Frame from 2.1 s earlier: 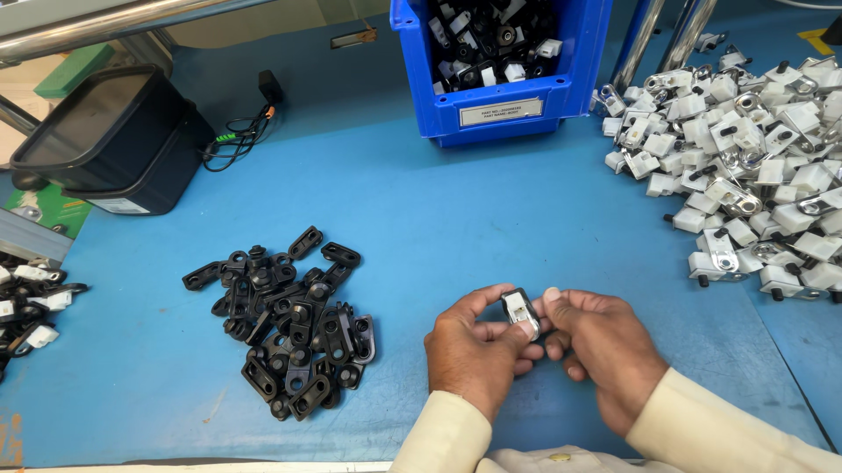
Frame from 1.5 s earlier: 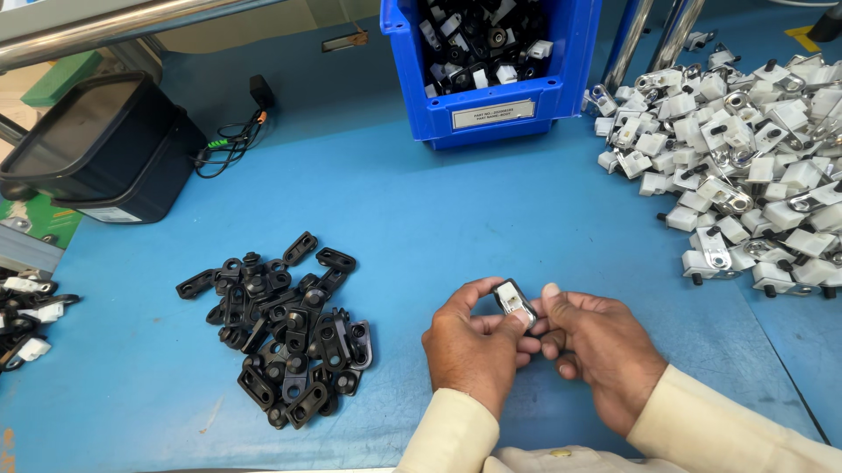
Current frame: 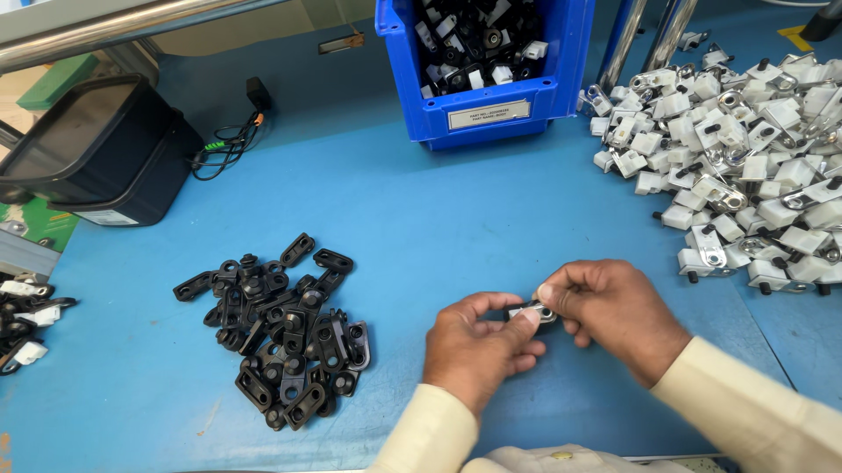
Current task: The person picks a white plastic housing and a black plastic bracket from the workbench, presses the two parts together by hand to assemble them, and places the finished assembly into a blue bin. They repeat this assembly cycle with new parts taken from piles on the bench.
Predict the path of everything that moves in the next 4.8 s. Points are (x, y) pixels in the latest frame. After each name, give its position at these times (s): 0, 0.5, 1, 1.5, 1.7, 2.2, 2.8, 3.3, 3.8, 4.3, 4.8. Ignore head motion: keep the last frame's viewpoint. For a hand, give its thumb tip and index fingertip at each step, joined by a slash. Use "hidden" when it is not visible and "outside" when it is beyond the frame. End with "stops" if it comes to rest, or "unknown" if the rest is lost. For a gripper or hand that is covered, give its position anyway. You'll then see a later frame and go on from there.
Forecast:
white housing with black bracket assembly: (529, 313) (520, 297) (532, 290) (534, 294) (534, 298) (537, 305) (541, 311) (543, 313) (533, 303) (442, 18) hidden
left hand: (531, 315)/(522, 305) (515, 292)/(526, 309) (536, 293)/(529, 305) (534, 298)/(532, 310) (540, 303)/(536, 306) (544, 315)/(538, 315) (549, 316)/(544, 327) (544, 315)/(545, 327) (533, 314)/(530, 307) (513, 354)/(510, 341) (386, 341)/(367, 304)
right hand: (537, 292)/(538, 308) (560, 262)/(554, 302) (551, 277)/(546, 307) (538, 275)/(545, 304) (542, 278)/(544, 299) (558, 269)/(549, 303) (559, 287)/(543, 297) (562, 315)/(544, 276) (557, 301)/(545, 293) (497, 78)/(499, 51) (675, 261)/(682, 232)

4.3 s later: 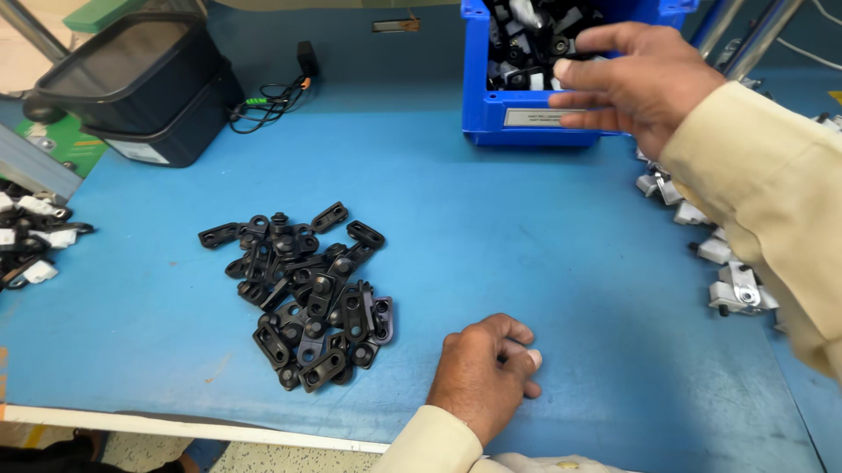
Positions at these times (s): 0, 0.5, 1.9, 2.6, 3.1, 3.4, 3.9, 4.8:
white plastic housing with metal tab: (738, 290) (741, 291) (591, 304) (584, 299) (578, 296) (626, 322) (626, 322) (624, 302)
black plastic bracket: hidden hidden hidden (536, 313) (544, 315) (544, 315) (544, 315) (625, 313)
black bracket with round knob: hidden hidden hidden (494, 313) (478, 305) (536, 269) (518, 287) (484, 321)
left hand: (532, 355)/(529, 343) (409, 321)/(395, 281) (390, 314)/(376, 307) (489, 306)/(490, 307) (479, 293)/(468, 288) (546, 272)/(544, 257) (545, 335)/(550, 290) (587, 307)/(571, 304)
right hand: (568, 82)/(572, 57) (703, 293)/(713, 266) (571, 319)/(577, 285) (549, 321)/(509, 283) (558, 306)/(556, 264) (603, 332)/(613, 286) (607, 336)/(612, 295) (613, 318)/(619, 292)

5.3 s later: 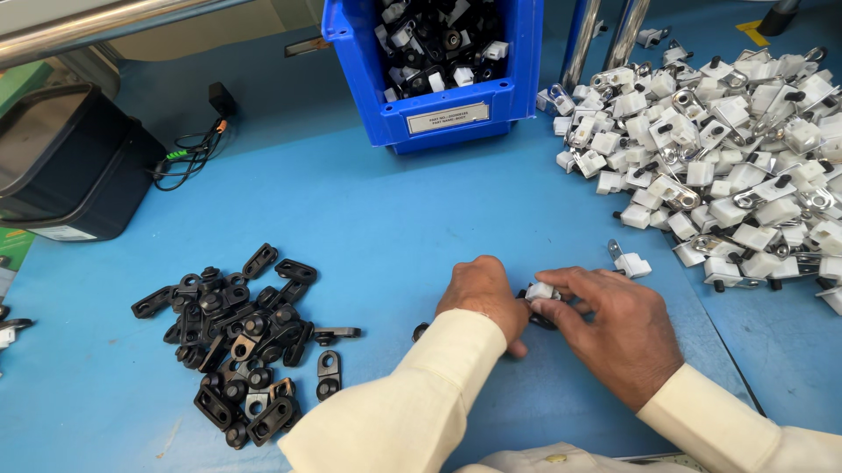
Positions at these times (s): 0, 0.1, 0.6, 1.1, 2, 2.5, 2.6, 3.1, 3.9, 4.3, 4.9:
white plastic housing with metal tab: (539, 293) (540, 292) (531, 302) (526, 295) (528, 288) (529, 287) (529, 287) (524, 290) (513, 318) (498, 316) (514, 312)
black plastic bracket: (537, 313) (538, 311) (524, 302) (533, 313) (529, 308) (530, 304) (530, 304) (530, 307) (512, 326) (496, 323) (512, 313)
left hand: (525, 304)/(505, 316) (525, 306)/(505, 320) (508, 291)/(515, 305) (508, 297)/(505, 309) (513, 295)/(519, 309) (541, 304)/(523, 324) (542, 303)/(523, 322) (534, 307)/(532, 319) (520, 330)/(502, 305) (507, 326)/(494, 302) (523, 323)/(508, 299)
right hand: (536, 308)/(541, 275) (540, 307)/(541, 277) (535, 313)/(531, 285) (526, 309)/(521, 281) (524, 289)/(520, 276) (522, 285)/(526, 286) (523, 285)/(529, 287) (521, 284)/(534, 292) (518, 295)/(532, 320) (522, 321)/(513, 310) (530, 308)/(531, 326)

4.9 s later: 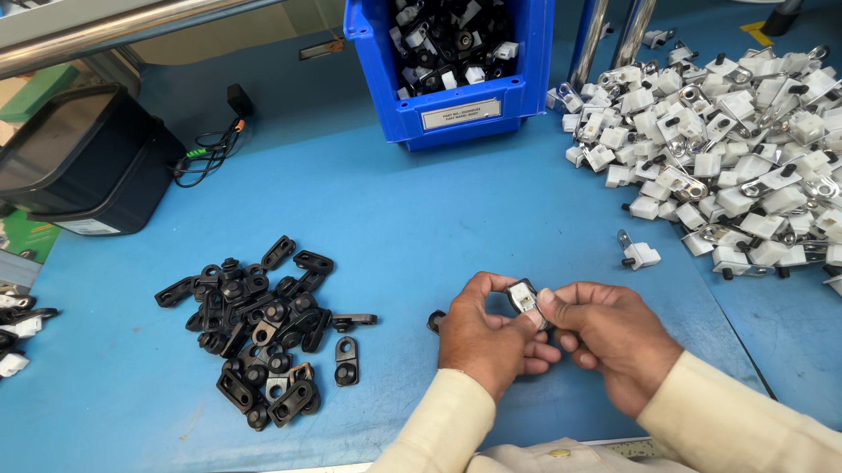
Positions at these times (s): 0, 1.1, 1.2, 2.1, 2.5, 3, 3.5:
white plastic housing with metal tab: (525, 302) (528, 301) (525, 301) (551, 301) (566, 289) (570, 278) (570, 290)
black plastic bracket: (526, 297) (530, 297) (526, 297) (547, 295) (568, 296) (568, 272) (565, 288)
left hand: (535, 312)/(520, 290) (537, 307)/(517, 293) (534, 308)/(512, 292) (551, 301)/(526, 284) (552, 281)/(558, 300) (568, 285)/(565, 293) (580, 297)/(571, 296)
right hand: (541, 298)/(542, 316) (550, 284)/(545, 314) (557, 285)/(545, 316) (561, 286)/(570, 298) (583, 250)/(575, 266) (583, 270)/(577, 296) (586, 273)/(580, 294)

